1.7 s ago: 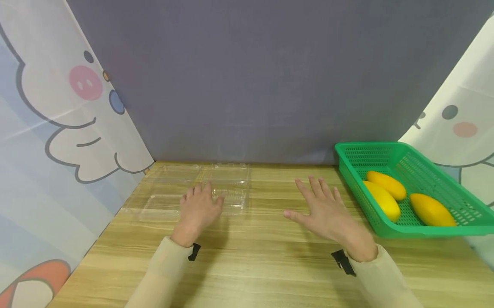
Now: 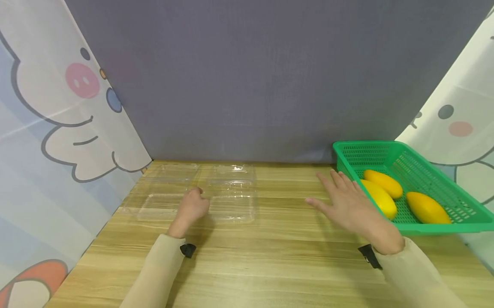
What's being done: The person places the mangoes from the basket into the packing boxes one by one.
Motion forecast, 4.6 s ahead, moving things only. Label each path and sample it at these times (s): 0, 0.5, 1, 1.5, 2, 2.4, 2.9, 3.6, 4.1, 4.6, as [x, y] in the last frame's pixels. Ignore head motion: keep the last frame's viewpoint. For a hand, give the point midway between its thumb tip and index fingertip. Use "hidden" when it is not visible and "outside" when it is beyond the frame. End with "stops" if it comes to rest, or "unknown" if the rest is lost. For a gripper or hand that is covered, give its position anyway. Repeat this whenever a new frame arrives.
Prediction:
clear plastic clamshell box: [232, 193] [237, 195] [242, 198] [246, 199] [249, 198] [250, 198] [252, 200] [257, 201] stops
left hand: [198, 200] [203, 203] [210, 206] [213, 208] [217, 208] [219, 208] [222, 208] [227, 210] stops
right hand: [314, 187] [325, 183] [338, 181] [351, 177] [365, 172] [372, 170] [378, 170] [381, 175] [379, 179] [379, 185]

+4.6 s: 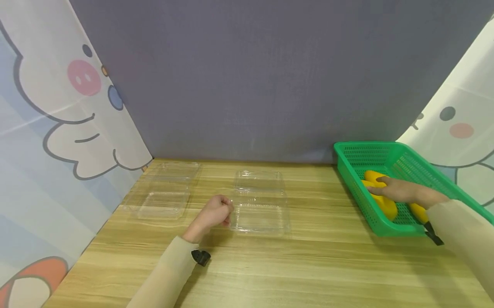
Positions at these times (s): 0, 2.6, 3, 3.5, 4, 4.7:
yellow mango: [383, 200] hidden [387, 192] [388, 188] [386, 183] [378, 178]

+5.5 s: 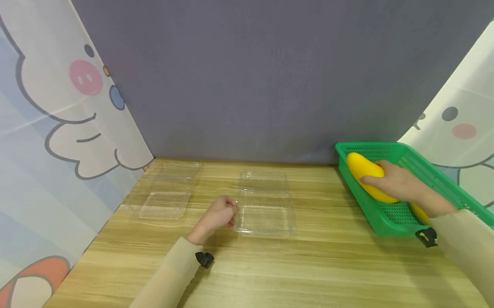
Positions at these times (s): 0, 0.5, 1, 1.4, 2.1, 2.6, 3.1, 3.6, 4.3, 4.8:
yellow mango: [372, 178] [363, 177] [350, 182] [340, 186] [329, 191] [324, 193] [319, 193] [311, 193] [302, 194] [297, 195]
right hand: [374, 171] [364, 171] [350, 177] [342, 181] [329, 186] [323, 189] [319, 188] [310, 189] [302, 191] [295, 191]

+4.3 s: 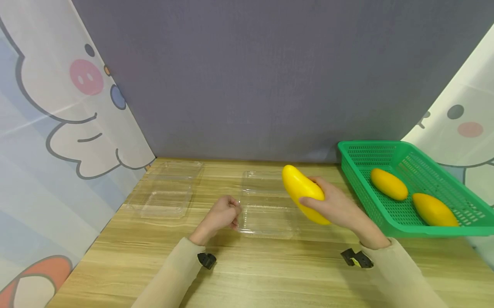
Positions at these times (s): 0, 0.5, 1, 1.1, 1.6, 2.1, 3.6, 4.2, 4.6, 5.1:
yellow mango: [305, 194] [299, 195] [294, 196] [292, 197] [288, 196] [282, 197] [271, 206] [270, 207] [269, 210] [268, 212]
right hand: [304, 191] [298, 191] [292, 193] [290, 194] [285, 193] [279, 195] [268, 207] [266, 209] [264, 212] [265, 214]

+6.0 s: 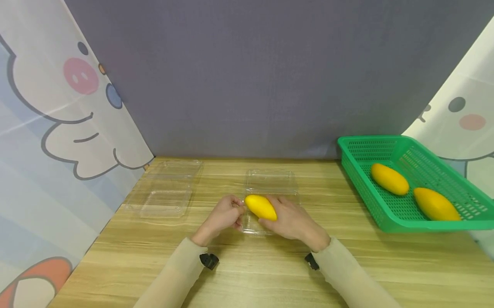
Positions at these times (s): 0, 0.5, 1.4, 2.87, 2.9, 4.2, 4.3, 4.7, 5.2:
right hand: [262, 212] [263, 212] [266, 210] [286, 181] [286, 181] [294, 187] [294, 188] [293, 188] [294, 184]

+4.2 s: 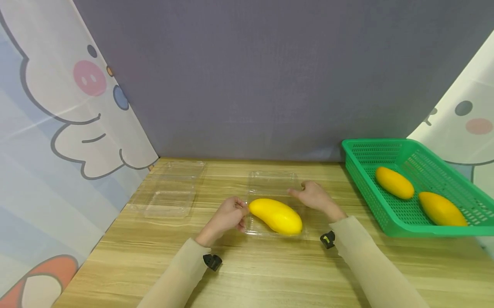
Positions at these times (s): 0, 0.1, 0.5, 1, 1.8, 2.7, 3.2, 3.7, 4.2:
right hand: [297, 189] [297, 190] [297, 190] [297, 186] [301, 178] [303, 170] [305, 166] [306, 161] [308, 157]

